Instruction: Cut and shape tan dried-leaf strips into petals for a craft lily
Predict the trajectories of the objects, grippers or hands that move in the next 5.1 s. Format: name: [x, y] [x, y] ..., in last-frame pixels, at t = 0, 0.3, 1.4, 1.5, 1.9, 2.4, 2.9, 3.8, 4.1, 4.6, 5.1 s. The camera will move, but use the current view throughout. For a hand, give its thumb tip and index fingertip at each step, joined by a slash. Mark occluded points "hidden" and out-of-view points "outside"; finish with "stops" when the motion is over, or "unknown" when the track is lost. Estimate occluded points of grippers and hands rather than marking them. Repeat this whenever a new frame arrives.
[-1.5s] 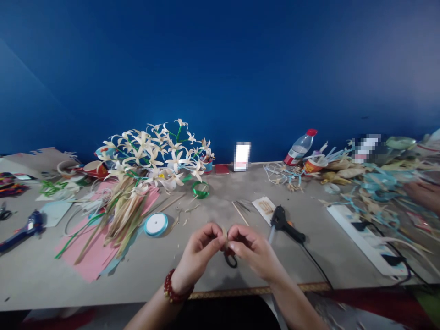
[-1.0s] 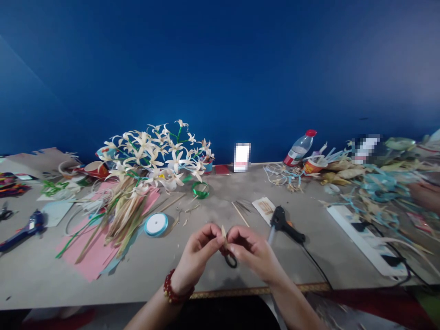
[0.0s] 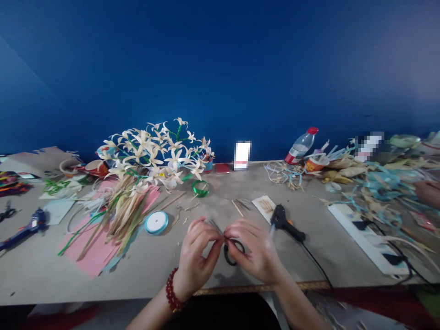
small tan leaf petal: [223, 237] [224, 239] [220, 237] [220, 235] [217, 235] [215, 233] [220, 245] [219, 239] [221, 244] stops
left hand: [216, 241]/[222, 245] [217, 241]/[220, 246] [214, 240]/[216, 244] [210, 239]/[212, 243] [212, 238]/[214, 242] [208, 236]/[209, 241] [210, 247]/[218, 250] [212, 238]/[212, 240] [215, 239]/[213, 244] stops
right hand: [230, 240]/[226, 241] [230, 241]/[226, 245] [229, 238]/[226, 242] [234, 232]/[233, 238] [226, 235]/[222, 240] [226, 232]/[224, 238] [221, 238]/[222, 244] [223, 236]/[224, 242] [228, 239]/[229, 242] [221, 243]/[224, 246] [228, 240]/[229, 246]

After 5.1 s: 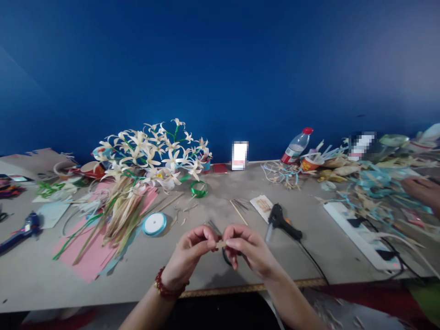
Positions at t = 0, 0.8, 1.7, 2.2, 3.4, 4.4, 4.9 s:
small tan leaf petal: [221, 245] [216, 241] [222, 235] [222, 234] [211, 200] hidden hidden
left hand: [215, 241]/[212, 244] [219, 241]/[214, 243] [214, 238]/[214, 238] [210, 236]/[211, 238] [207, 201]/[208, 203] [180, 208]/[182, 210] [143, 218]/[146, 216]
right hand: [226, 240]/[228, 246] [223, 239]/[227, 246] [230, 232]/[231, 240] [230, 232]/[230, 240] [240, 252]/[238, 257] [240, 252]/[240, 250] [239, 250]/[239, 248]

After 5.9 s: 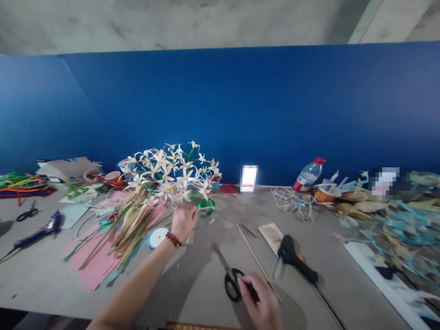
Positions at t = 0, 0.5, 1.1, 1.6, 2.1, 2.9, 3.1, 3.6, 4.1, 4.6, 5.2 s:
long tan dried-leaf strip: [200, 210] [193, 206] [211, 246] [248, 247] [251, 253] [216, 246] [218, 241] [241, 232] [236, 231] [231, 230] [215, 237]
curled green ribbon: [206, 206] [201, 213] [190, 239] [190, 243] [188, 216] [185, 221] stops
left hand: [197, 209]/[198, 214] [183, 215]/[185, 216] [189, 247]/[194, 242] [188, 254]/[192, 242] [188, 216]/[189, 218] [231, 258]/[234, 257] [228, 250]/[228, 259] [231, 247]/[231, 249] unknown
right hand: [241, 283]/[241, 288] [241, 285]/[241, 288] [232, 241]/[231, 247] [273, 252]/[274, 252] [278, 261]/[279, 260] [242, 257]/[235, 256] [238, 262]/[236, 268] [245, 261]/[247, 256] [173, 295]/[176, 262] [243, 260]/[241, 265] [236, 272]/[237, 276]

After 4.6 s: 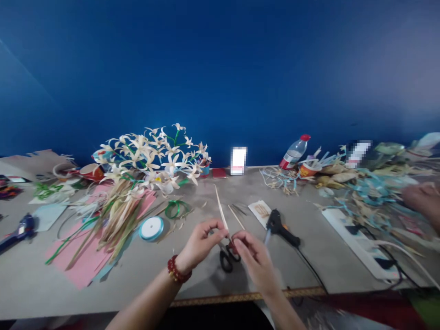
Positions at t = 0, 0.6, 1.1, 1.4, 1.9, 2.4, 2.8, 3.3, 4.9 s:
long tan dried-leaf strip: [222, 213] [207, 221] [199, 219] [201, 216] [207, 219] [211, 214] [221, 217] stops
black-handled scissors: [224, 252] [224, 252] [235, 248] [232, 256] [233, 254] [237, 256] [234, 255] [233, 257] [229, 253]
left hand: [226, 230]/[226, 238] [215, 234]/[214, 242] [210, 232]/[210, 238] [213, 225]/[216, 228] [219, 228]/[220, 235] [221, 228]/[224, 236] [222, 239]/[224, 248] [222, 242]/[222, 252] [221, 239]/[216, 247]
right hand: [236, 239]/[234, 243] [230, 250]/[230, 252] [240, 258]/[240, 258] [234, 271]/[232, 266] [231, 265]/[232, 265] [236, 267]/[238, 269] [235, 269]/[238, 271] [235, 271]/[240, 272] [229, 266]/[237, 270]

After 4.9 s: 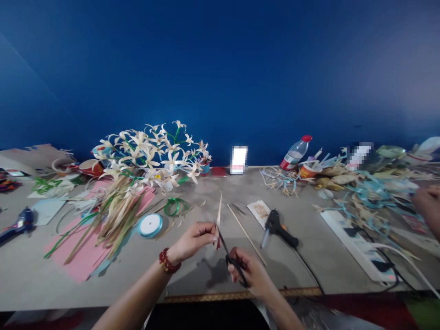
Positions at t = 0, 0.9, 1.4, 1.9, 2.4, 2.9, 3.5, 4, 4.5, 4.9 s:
long tan dried-leaf strip: [219, 218] [219, 242] [214, 235] [208, 227] [210, 227] [210, 228] [212, 232] [214, 239] stops
black-handled scissors: [228, 252] [235, 226] [238, 229] [232, 242] [226, 254] stops
left hand: [219, 237]/[215, 245] [221, 246]/[216, 252] [215, 229]/[217, 234] [212, 231]/[212, 237] [214, 230]/[214, 237] [215, 230]/[213, 238] [214, 231]/[213, 239] [218, 241]/[216, 251] [219, 244]/[220, 256] [220, 244]/[219, 255]
right hand: [227, 264]/[235, 268] [222, 240]/[227, 234] [224, 240]/[230, 236] [228, 251]/[228, 249] [223, 270]/[232, 267] [223, 269]/[233, 268] [223, 267]/[237, 268] [225, 269]/[235, 266] stops

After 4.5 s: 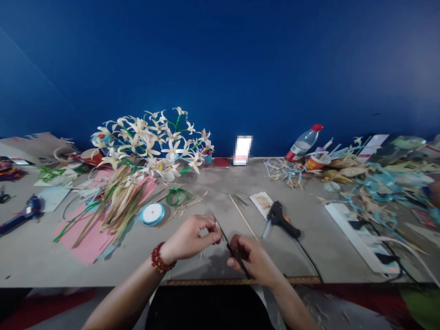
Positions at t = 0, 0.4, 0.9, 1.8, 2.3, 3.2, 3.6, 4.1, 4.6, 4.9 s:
long tan dried-leaf strip: [218, 230] [219, 229] [220, 230] [224, 237] [230, 233] [222, 225] [214, 218] stops
black-handled scissors: [229, 245] [230, 245] [230, 245] [235, 224] [251, 219] [252, 223] [231, 241] stops
left hand: [220, 234]/[221, 245] [222, 234]/[221, 245] [222, 233]/[221, 245] [217, 242]/[217, 250] [227, 233]/[229, 240] [225, 227]/[224, 231] [217, 219]/[218, 226] [217, 219]/[218, 226] [216, 219]/[216, 224] [217, 219]/[214, 226]
right hand: [225, 260]/[238, 256] [225, 259]/[237, 257] [224, 260]/[238, 258] [222, 237]/[228, 229] [232, 230]/[237, 225] [230, 231]/[235, 227] [230, 258]/[233, 255] [228, 257]/[233, 254] [228, 256]/[236, 255] [226, 260]/[237, 256]

